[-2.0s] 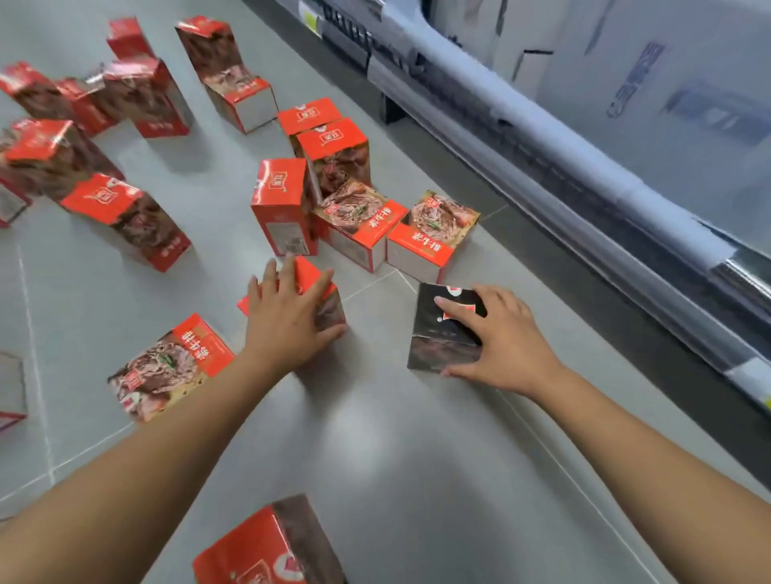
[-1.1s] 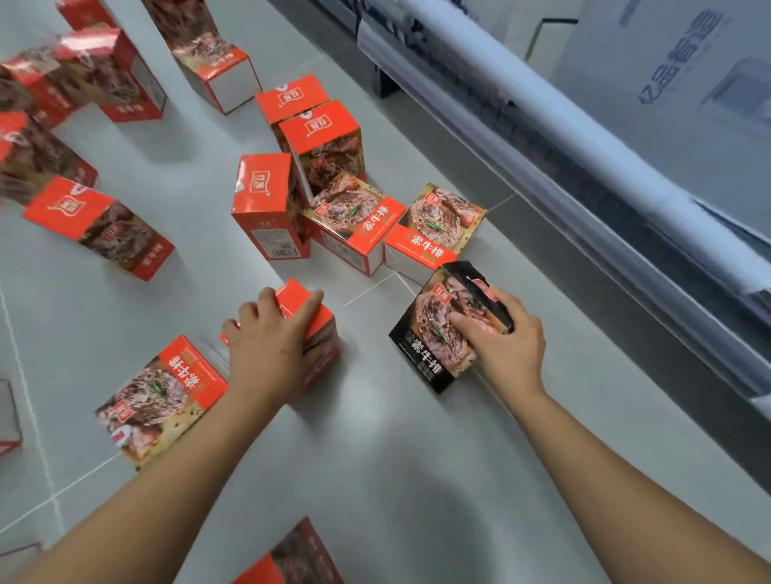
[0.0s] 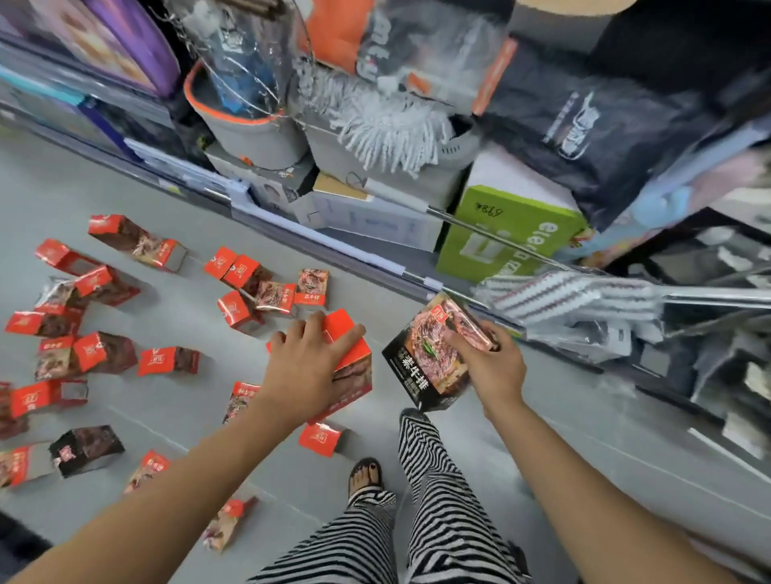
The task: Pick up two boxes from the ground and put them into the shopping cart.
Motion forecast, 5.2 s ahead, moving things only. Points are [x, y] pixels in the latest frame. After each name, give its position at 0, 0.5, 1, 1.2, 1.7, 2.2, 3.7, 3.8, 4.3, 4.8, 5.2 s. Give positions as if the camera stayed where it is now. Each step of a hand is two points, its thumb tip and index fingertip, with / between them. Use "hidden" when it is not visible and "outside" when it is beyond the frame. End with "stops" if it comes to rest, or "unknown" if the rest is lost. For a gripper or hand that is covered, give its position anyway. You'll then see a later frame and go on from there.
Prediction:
red food box: [337, 361] [492, 457] outside outside outside outside outside outside outside hidden hidden
black food box: [438, 352] [670, 562] outside outside outside outside outside outside outside hidden hidden
left hand: [355, 394]/[351, 331] [521, 503]/[566, 433] outside outside outside outside outside outside [498, 468]/[460, 410] [271, 394]/[239, 375] [249, 396]/[218, 392]
right hand: [444, 332]/[472, 325] [702, 566]/[743, 563] outside outside outside outside outside outside [559, 525]/[591, 473] [335, 377]/[351, 332] [291, 378]/[288, 346]

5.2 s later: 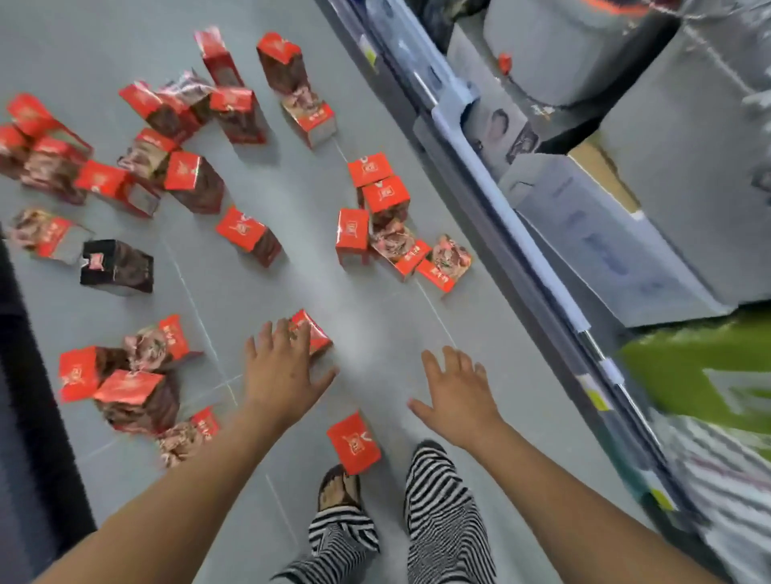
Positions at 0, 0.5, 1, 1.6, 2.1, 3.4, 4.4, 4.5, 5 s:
red food box: [307, 335] [307, 335] [307, 335] [307, 335] [304, 338] [304, 340] [330, 449] [385, 531] hidden
red food box: [354, 442] [354, 442] [355, 448] [354, 376] [363, 365] [355, 347] [571, 461] [664, 576] hidden
left hand: [336, 372]/[299, 334] [327, 362]/[306, 329] [316, 380]/[299, 344] [317, 374]/[301, 337] [318, 360]/[298, 316] [311, 356]/[308, 317] outside/[361, 365] outside/[440, 436] unknown
right hand: [409, 395]/[426, 343] [340, 397]/[324, 368] [365, 463]/[323, 441] [356, 393]/[350, 345] [367, 385]/[369, 345] [355, 367]/[366, 331] [574, 454]/[658, 402] [673, 570]/outside unknown

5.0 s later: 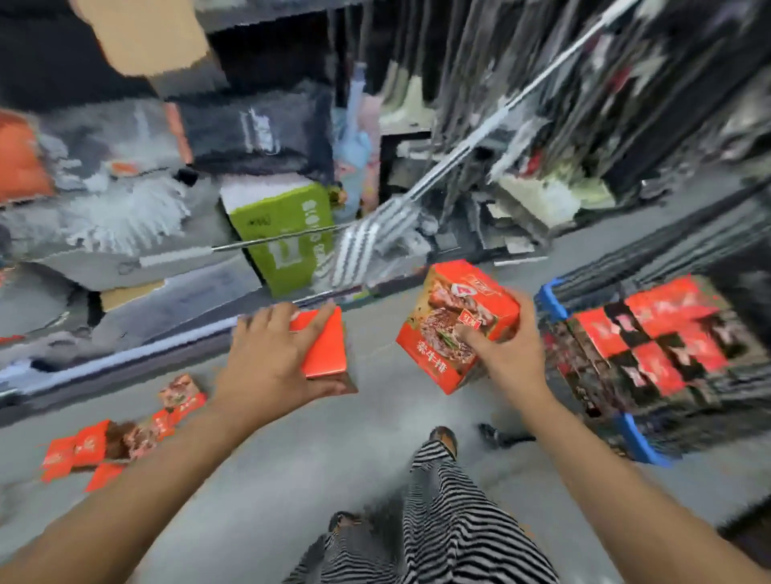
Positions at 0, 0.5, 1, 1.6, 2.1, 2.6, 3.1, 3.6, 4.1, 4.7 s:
red food box: [320, 347] [695, 263] [655, 307] [624, 324] [610, 329] [579, 342] [578, 347] [576, 339] [576, 339] hidden
red food box: [458, 325] [749, 352] [650, 377] [616, 386] [614, 388] [597, 400] [591, 391] [602, 370] [602, 370] hidden
left hand: [351, 384]/[323, 308] [691, 307]/[696, 230] [661, 328]/[670, 298] [616, 343]/[647, 329] [599, 348]/[634, 331] [583, 354]/[599, 312] [583, 351]/[594, 306] [596, 313]/[599, 277] [389, 336]/[364, 299] [138, 482]/[90, 474]
right hand: [458, 332]/[494, 294] [748, 352]/outside [659, 379]/[696, 373] [611, 391]/[648, 379] [604, 394]/[650, 378] [595, 384]/[648, 408] [589, 383]/[647, 388] [613, 358]/[640, 340] [427, 333]/[425, 305] [192, 392]/[207, 362]

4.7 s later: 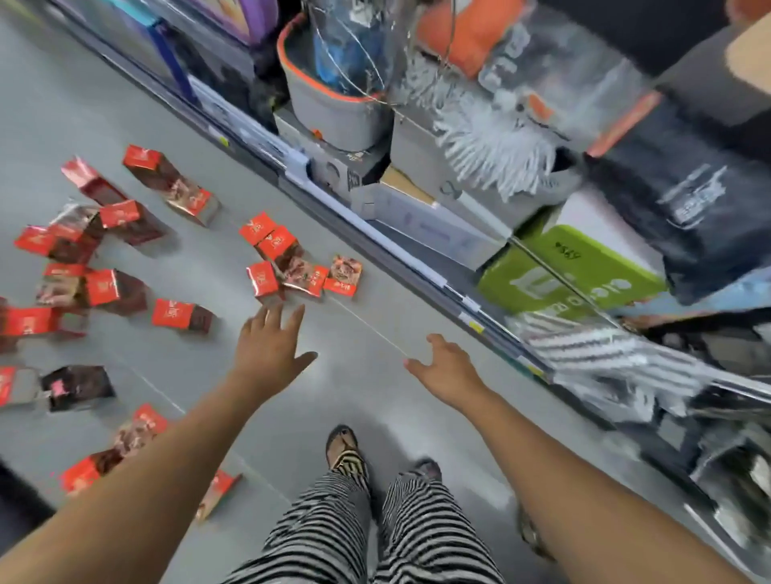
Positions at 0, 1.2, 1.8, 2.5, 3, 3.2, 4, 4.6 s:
red food box: [305, 278] [311, 276] [316, 283] [320, 280] [305, 258] [294, 241] [311, 218] [629, 482]
red food box: [343, 276] [343, 278] [351, 279] [351, 277] [354, 272] [354, 256] [410, 275] outside
left hand: [308, 367]/[291, 320] [325, 289]/[300, 260] [323, 289]/[317, 268] [330, 289]/[322, 260] [318, 265]/[305, 239] [310, 249]/[295, 221] [326, 244]/[349, 162] [628, 529]/[716, 436]
right hand: [405, 359]/[430, 338] [335, 280]/[355, 259] [346, 291]/[361, 271] [348, 290]/[360, 261] [348, 278]/[366, 253] [349, 262]/[372, 232] [396, 276]/[477, 244] outside

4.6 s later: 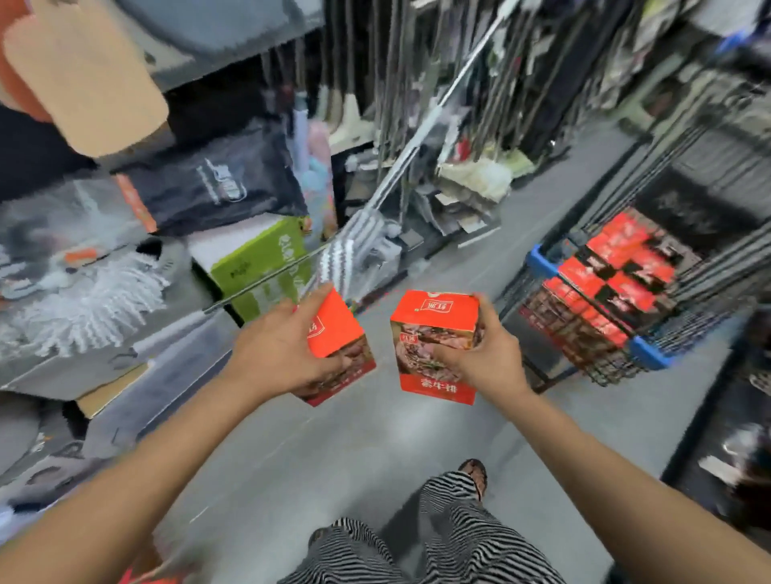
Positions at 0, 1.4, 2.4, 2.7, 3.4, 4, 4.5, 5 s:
red food box: [331, 347] [661, 200] [664, 200] [661, 201] [656, 203] [656, 203] hidden hidden
red food box: [435, 346] [715, 229] [705, 217] [702, 221] [699, 224] [699, 224] hidden hidden
left hand: [354, 359]/[328, 279] [670, 207]/[674, 179] [669, 212]/[692, 187] [669, 210]/[672, 187] [681, 190]/[678, 165] [536, 234]/[512, 196] [399, 381]/[343, 377] outside
right hand: [425, 350]/[464, 295] [709, 224]/[756, 227] [702, 214]/[727, 214] [691, 218]/[724, 217] [681, 204]/[718, 203] [560, 247]/[563, 224] [429, 364]/[407, 324] [259, 555]/[224, 510]

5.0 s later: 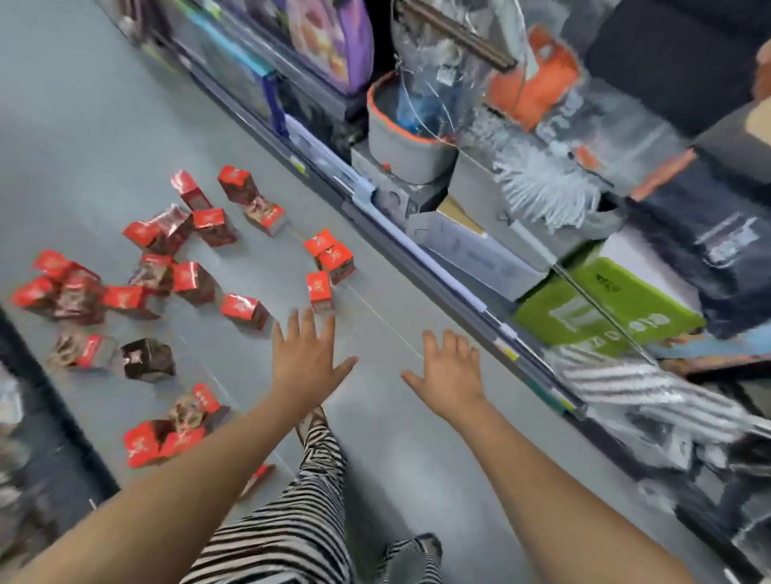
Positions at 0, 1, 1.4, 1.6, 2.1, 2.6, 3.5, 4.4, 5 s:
red food box: [319, 291] [319, 291] [319, 287] [318, 288] [315, 288] [304, 280] [426, 299] outside outside
red food box: [337, 263] [335, 261] [338, 269] [341, 276] [346, 280] [364, 266] [506, 353] outside outside
left hand: [350, 367]/[321, 328] [337, 290]/[315, 268] [326, 298]/[319, 274] [325, 298]/[319, 274] [323, 291]/[314, 274] [310, 280]/[303, 255] [433, 311]/[461, 258] outside outside
right hand: [402, 368]/[428, 331] [338, 274]/[339, 245] [339, 279]/[341, 251] [344, 290]/[345, 266] [342, 291]/[353, 271] [361, 276]/[370, 246] [489, 368]/[551, 337] outside outside

